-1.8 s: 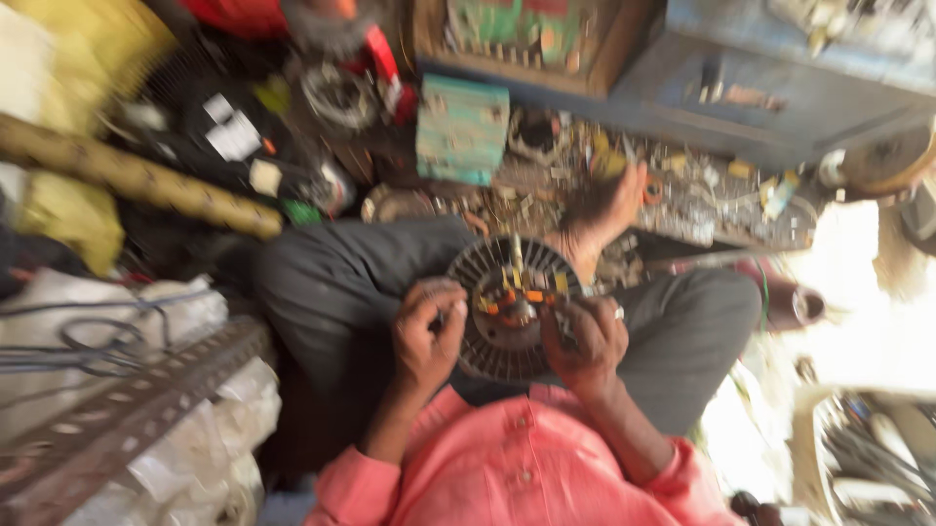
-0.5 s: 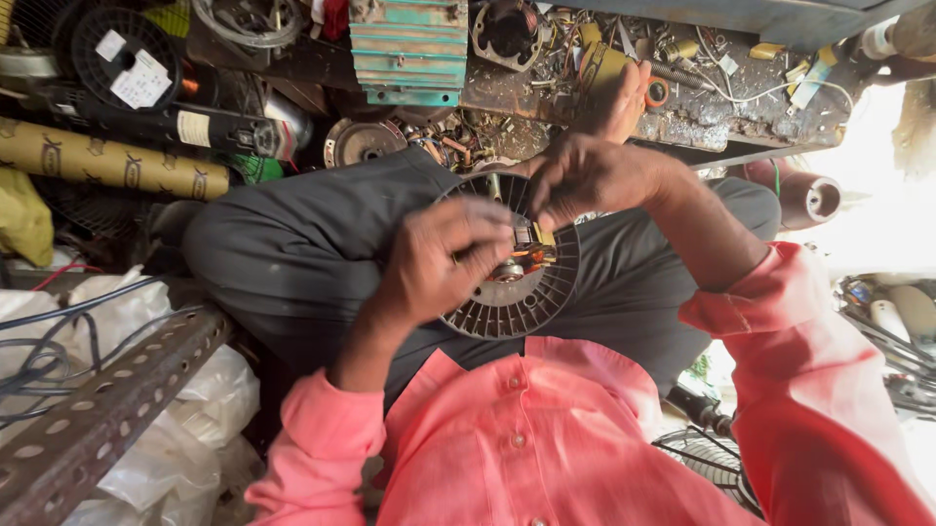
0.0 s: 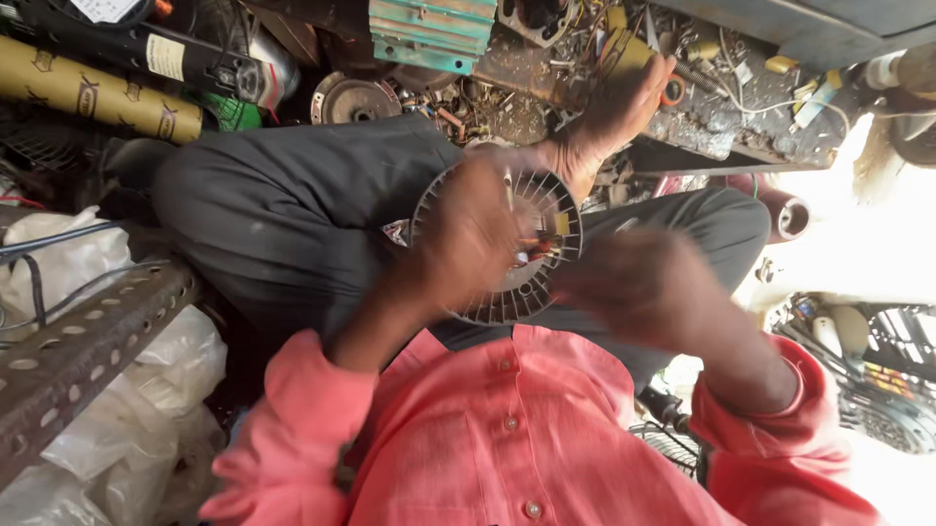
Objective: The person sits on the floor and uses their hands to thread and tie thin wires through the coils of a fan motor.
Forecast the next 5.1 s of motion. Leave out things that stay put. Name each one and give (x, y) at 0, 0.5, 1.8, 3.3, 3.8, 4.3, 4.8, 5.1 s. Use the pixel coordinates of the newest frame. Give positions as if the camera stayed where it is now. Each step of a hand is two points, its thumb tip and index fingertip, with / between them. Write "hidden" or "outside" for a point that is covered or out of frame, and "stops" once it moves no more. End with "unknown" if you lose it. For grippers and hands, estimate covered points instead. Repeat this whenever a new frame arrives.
fan motor stator with copper coils on a round ribbed base: (505, 245) (505, 261) (514, 257) (496, 249) (507, 279) (507, 279) (528, 260) (507, 287)
thin copper wire: (545, 156) (542, 169) (540, 174) hidden (535, 172) (539, 174) (542, 176) (548, 173)
left hand: (530, 233)/(530, 217) (554, 196)/(534, 185) (528, 237)/(526, 220) (523, 187)/(517, 181) (530, 202)/(515, 194) (530, 192)/(529, 186) (530, 261)/(527, 253) (523, 220)/(513, 211)
right hand: (581, 296)/(567, 286) (551, 167)/(562, 155) (560, 148)/(569, 139) (564, 246)/(571, 234) (547, 190)/(547, 180) (565, 132)/(565, 124) (564, 187)/(572, 176) (549, 255)/(543, 240)

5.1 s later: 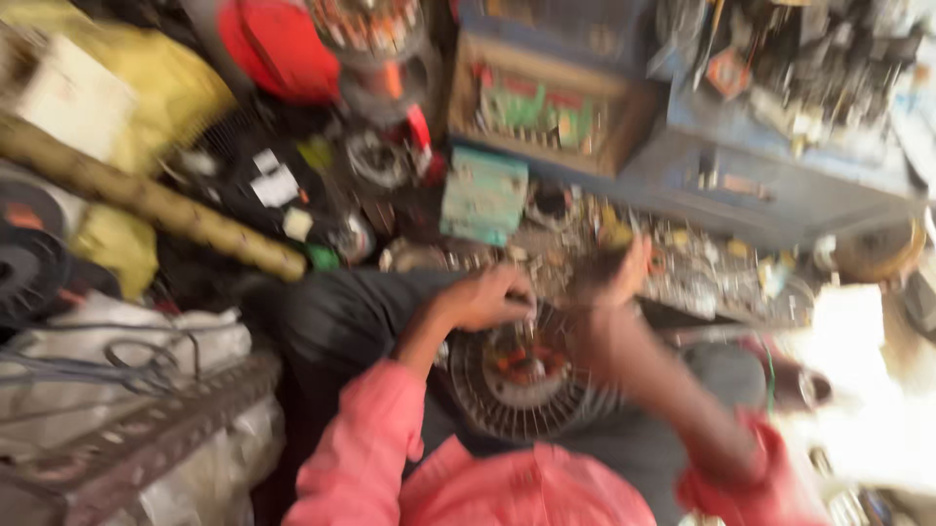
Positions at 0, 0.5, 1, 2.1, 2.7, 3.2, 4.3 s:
fan motor stator with copper coils on a round ribbed base: (522, 365) (539, 352) (530, 342) stops
thin copper wire: (557, 273) (565, 267) (573, 261) (549, 268) (569, 264) (554, 266) hidden
left hand: (537, 310)/(529, 303) (529, 359)/(549, 343) (565, 283)/(558, 273) (540, 276)/(529, 268) (548, 304)/(553, 292) (544, 320)/(543, 310) (398, 286)/(406, 278)
right hand: (558, 340)/(553, 328) (590, 369)/(585, 348) (584, 255)/(585, 247) (566, 290)/(563, 279) (586, 266)/(591, 256) (565, 264)/(568, 258) (604, 288)/(626, 260)

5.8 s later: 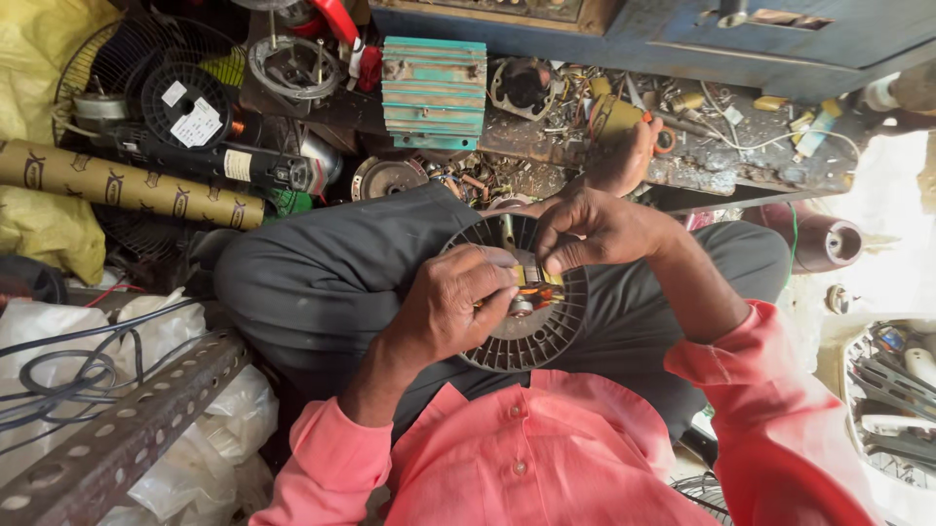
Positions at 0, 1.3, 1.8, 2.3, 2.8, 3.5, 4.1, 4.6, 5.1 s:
fan motor stator with copper coils on a round ribbed base: (524, 292) (499, 309) (511, 289) (507, 293) (519, 291) (516, 274) (508, 279) (506, 286) (501, 272)
left hand: (514, 291)/(512, 278) (392, 284)/(391, 272) (459, 318)/(451, 301) (464, 246)/(462, 221) (555, 209)/(531, 207) (554, 192)/(529, 196) (545, 199)/(514, 210) (538, 201)/(510, 217) (532, 193)/(506, 200)
right hand: (553, 273)/(546, 265) (563, 220)/(577, 179) (569, 246)/(560, 227) (564, 246)/(554, 225) (574, 252)/(563, 230) (576, 241)/(563, 220) (618, 136)/(639, 117) (623, 113)/(632, 113) (547, 117)/(545, 105)

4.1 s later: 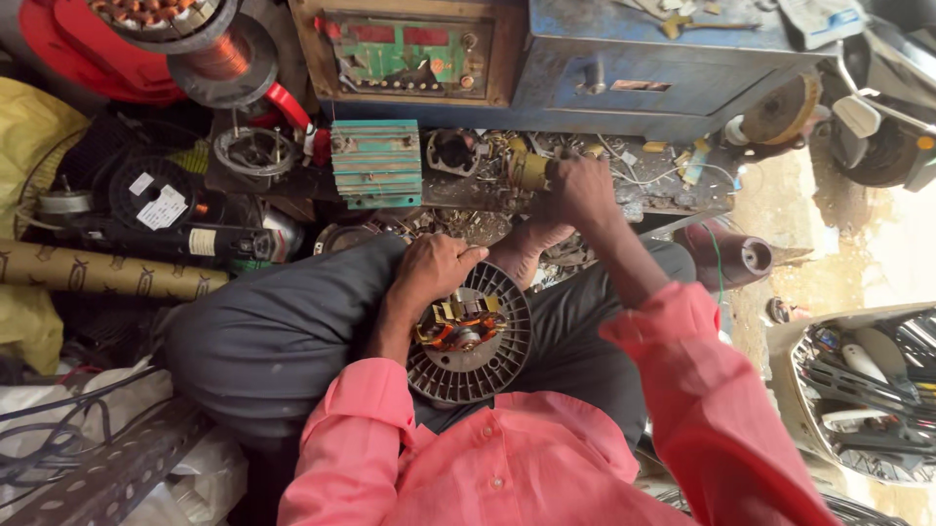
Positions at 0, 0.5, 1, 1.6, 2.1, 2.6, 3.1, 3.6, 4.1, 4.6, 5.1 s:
fan motor stator with copper coils on a round ribbed base: (464, 329) (462, 335) (455, 323) (459, 326) (459, 328) (459, 335) (450, 340) (449, 337) (438, 340) (443, 336) (435, 343)
thin copper wire: hidden hidden hidden hidden hidden hidden (450, 325) (449, 265) (510, 293) hidden hidden
left hand: (485, 250)/(460, 264) (479, 253)/(457, 271) (472, 247)/(451, 256) (474, 247)/(451, 257) (472, 250)/(452, 258) (474, 250)/(455, 257) (449, 354)/(443, 340) (449, 298)/(446, 284) (466, 354)/(463, 345) (444, 326)/(445, 311) (448, 299)/(440, 288)
right hand: (540, 188)/(554, 169) (545, 167)/(552, 166) (477, 179)/(474, 170) (516, 203)/(524, 188) (500, 209)/(505, 198) (485, 212)/(488, 192) (479, 337)/(455, 332) (461, 272)/(457, 263) (515, 294)/(518, 283) (501, 366)/(497, 355) (494, 339)/(483, 328)

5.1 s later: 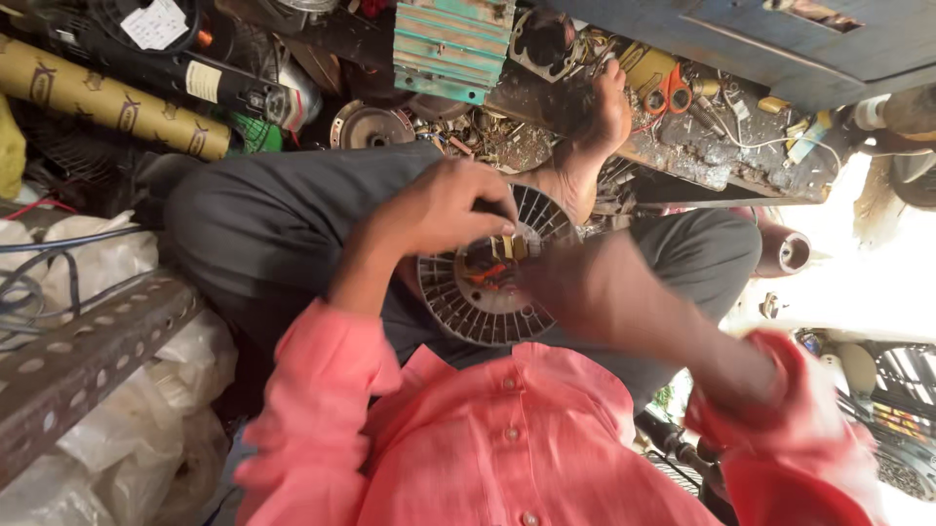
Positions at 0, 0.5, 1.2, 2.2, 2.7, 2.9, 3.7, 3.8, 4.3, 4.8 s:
fan motor stator with copper coils on a round ribbed base: (494, 263) (501, 276) (492, 265) (525, 273) (533, 257) (506, 276) (512, 250) (519, 258) (509, 252) (505, 266)
thin copper wire: hidden hidden hidden (553, 190) (538, 181) (540, 180) (569, 215) (571, 219) (563, 253) (554, 291)
left hand: (528, 220)/(519, 205) (537, 211)/(520, 200) (524, 213)/(517, 199) (557, 224)/(539, 214) (540, 247)/(539, 240) (535, 197)/(524, 186) (533, 259)/(540, 250) (544, 273)/(549, 261) (542, 283)/(546, 262) (524, 236)/(528, 217)
right hand: (557, 276)/(548, 261) (547, 215)/(558, 205) (557, 267)/(560, 250) (559, 190)/(565, 181) (565, 203)/(563, 187) (544, 196)/(551, 188) (594, 266)/(594, 265) (581, 225)/(586, 219) (577, 290)/(574, 272) (566, 325)/(559, 311)

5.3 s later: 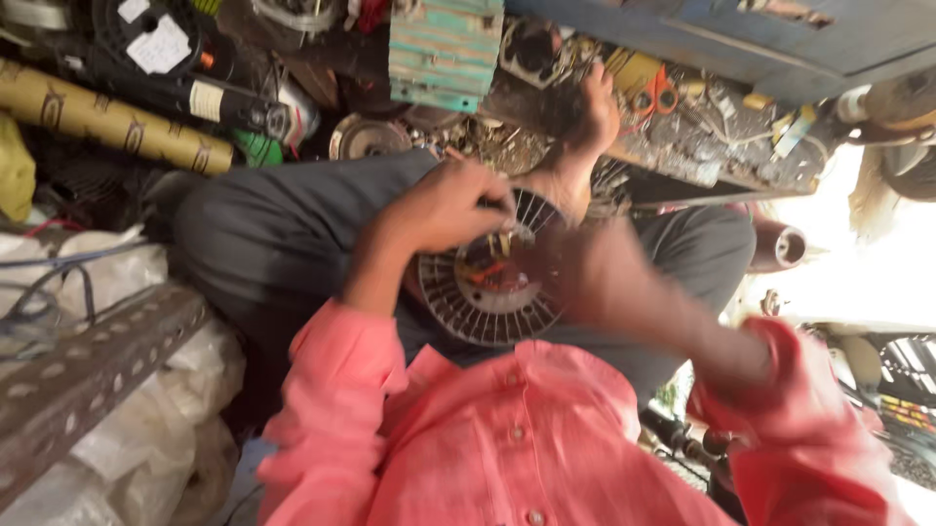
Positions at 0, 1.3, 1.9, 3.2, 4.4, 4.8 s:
fan motor stator with copper coils on a round ribbed base: (491, 266) (519, 257) (512, 277) (491, 278) (512, 289) (520, 268)
thin copper wire: hidden hidden hidden (523, 321) (561, 268) (532, 208)
left hand: (521, 203)/(517, 196) (533, 239)/(530, 225) (517, 258)/(519, 241) (494, 229)/(494, 220) (496, 312)/(517, 291) (523, 305)/(521, 274)
right hand: (544, 273)/(557, 266) (578, 283)/(577, 276) (576, 320)/(575, 311) (533, 321)/(547, 307) (571, 276)/(565, 268) (537, 217)/(538, 204)

